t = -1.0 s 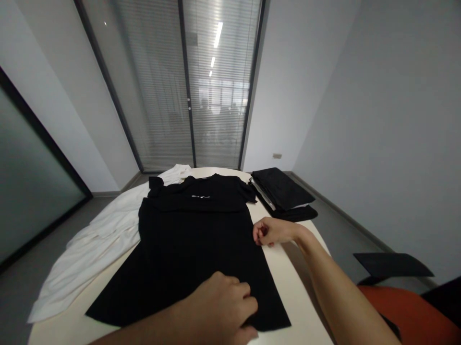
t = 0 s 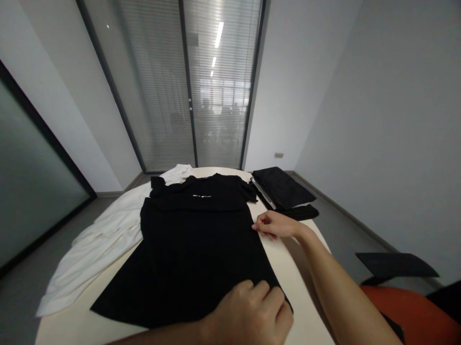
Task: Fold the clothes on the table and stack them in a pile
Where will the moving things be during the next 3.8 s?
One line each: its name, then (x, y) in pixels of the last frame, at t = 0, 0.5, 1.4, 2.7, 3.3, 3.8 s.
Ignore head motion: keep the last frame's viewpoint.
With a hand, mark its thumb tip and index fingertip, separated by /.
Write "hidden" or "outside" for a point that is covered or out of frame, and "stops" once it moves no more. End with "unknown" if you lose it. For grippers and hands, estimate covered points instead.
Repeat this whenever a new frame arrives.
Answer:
left hand: (281, 310)/(275, 317) (284, 315)/(279, 317) (273, 299)/(279, 306) (291, 321)/(287, 325) (280, 318)/(274, 321) (298, 344)/(299, 308)
right hand: (253, 232)/(262, 234) (254, 236)/(264, 238) (251, 230)/(259, 235) (255, 227)/(255, 224) (259, 237)/(253, 224) (262, 240)/(256, 221)

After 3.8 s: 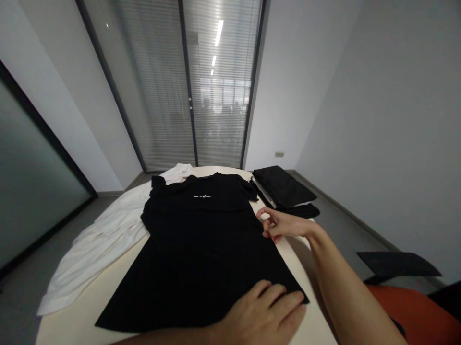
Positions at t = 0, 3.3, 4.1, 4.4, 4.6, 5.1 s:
black T-shirt with white lettering: (204, 239) (208, 248) (206, 244) (207, 243) (205, 245) (203, 243)
left hand: (299, 344)/(300, 307) outside (154, 196)/(150, 185) (161, 197)/(157, 185) (163, 205)/(162, 187) (163, 202)/(163, 192)
right hand: (263, 239)/(257, 221) (212, 228)/(213, 213) (191, 211)/(196, 207) (193, 217)/(194, 205) (170, 239)/(168, 238) (109, 343)/(103, 341)

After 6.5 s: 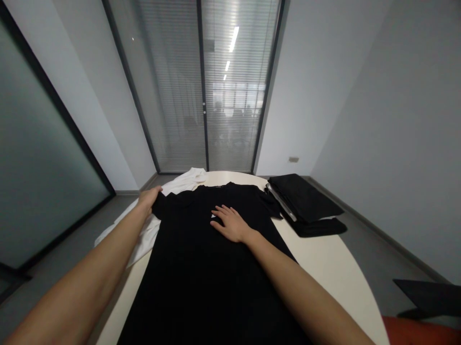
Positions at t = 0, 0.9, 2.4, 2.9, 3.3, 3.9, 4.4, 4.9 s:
left hand: (166, 188)/(162, 187) (183, 194)/(180, 192) (156, 198)/(148, 194) (159, 200)/(152, 185) (175, 204)/(186, 183) (176, 220)/(177, 213) (161, 227)/(167, 223) (162, 228)/(162, 227)

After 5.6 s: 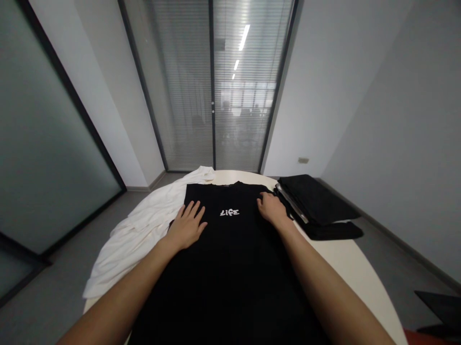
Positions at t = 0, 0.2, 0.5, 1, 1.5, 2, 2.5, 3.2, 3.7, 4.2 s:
left hand: (205, 223)/(204, 208) (221, 222)/(215, 208) (231, 211)/(223, 201) (239, 216)/(236, 204) unknown
right hand: (258, 199)/(260, 196) (273, 200)/(275, 199) (273, 204)/(276, 197) (280, 195)/(278, 186) (276, 187)/(275, 181) (258, 198)/(257, 191) (260, 210)/(264, 196) (256, 206)/(252, 195) (249, 202)/(250, 198) (260, 193)/(258, 189)

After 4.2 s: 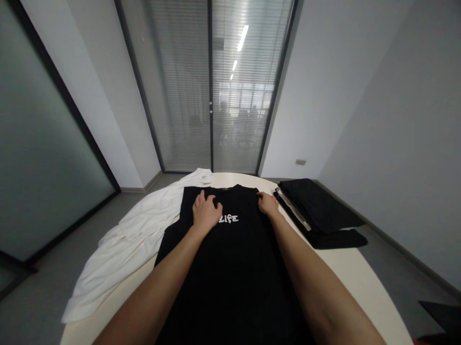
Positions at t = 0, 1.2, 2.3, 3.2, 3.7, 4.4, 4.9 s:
left hand: (218, 204)/(213, 197) (205, 210)/(204, 203) (186, 211)/(184, 210) (185, 208)/(183, 211) (188, 212)/(184, 209) stops
right hand: (260, 198)/(258, 194) (243, 206)/(248, 202) (243, 213)/(243, 206) (239, 215)/(243, 206) (279, 218)/(273, 209) (283, 219)/(281, 213) (286, 226)/(289, 217)

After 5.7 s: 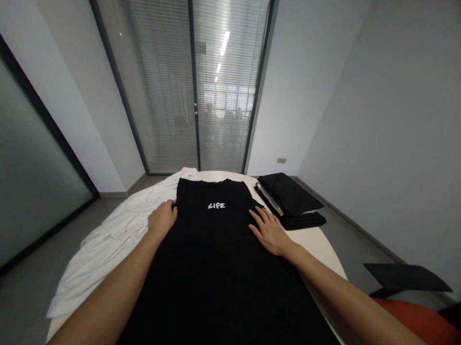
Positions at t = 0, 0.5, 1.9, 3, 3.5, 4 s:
black T-shirt with white lettering: (216, 250) (216, 251) (214, 250) (212, 243) (213, 240) (222, 242)
left hand: (175, 208)/(174, 204) (175, 208)/(173, 204) (177, 208)/(176, 203) (177, 207)/(170, 206) (176, 220)/(174, 219) (202, 219)/(200, 209)
right hand: (251, 224)/(251, 211) (236, 237)/(234, 222) (198, 283)/(199, 274) (180, 191)/(181, 189) (182, 196)/(176, 191) (195, 195)/(197, 183)

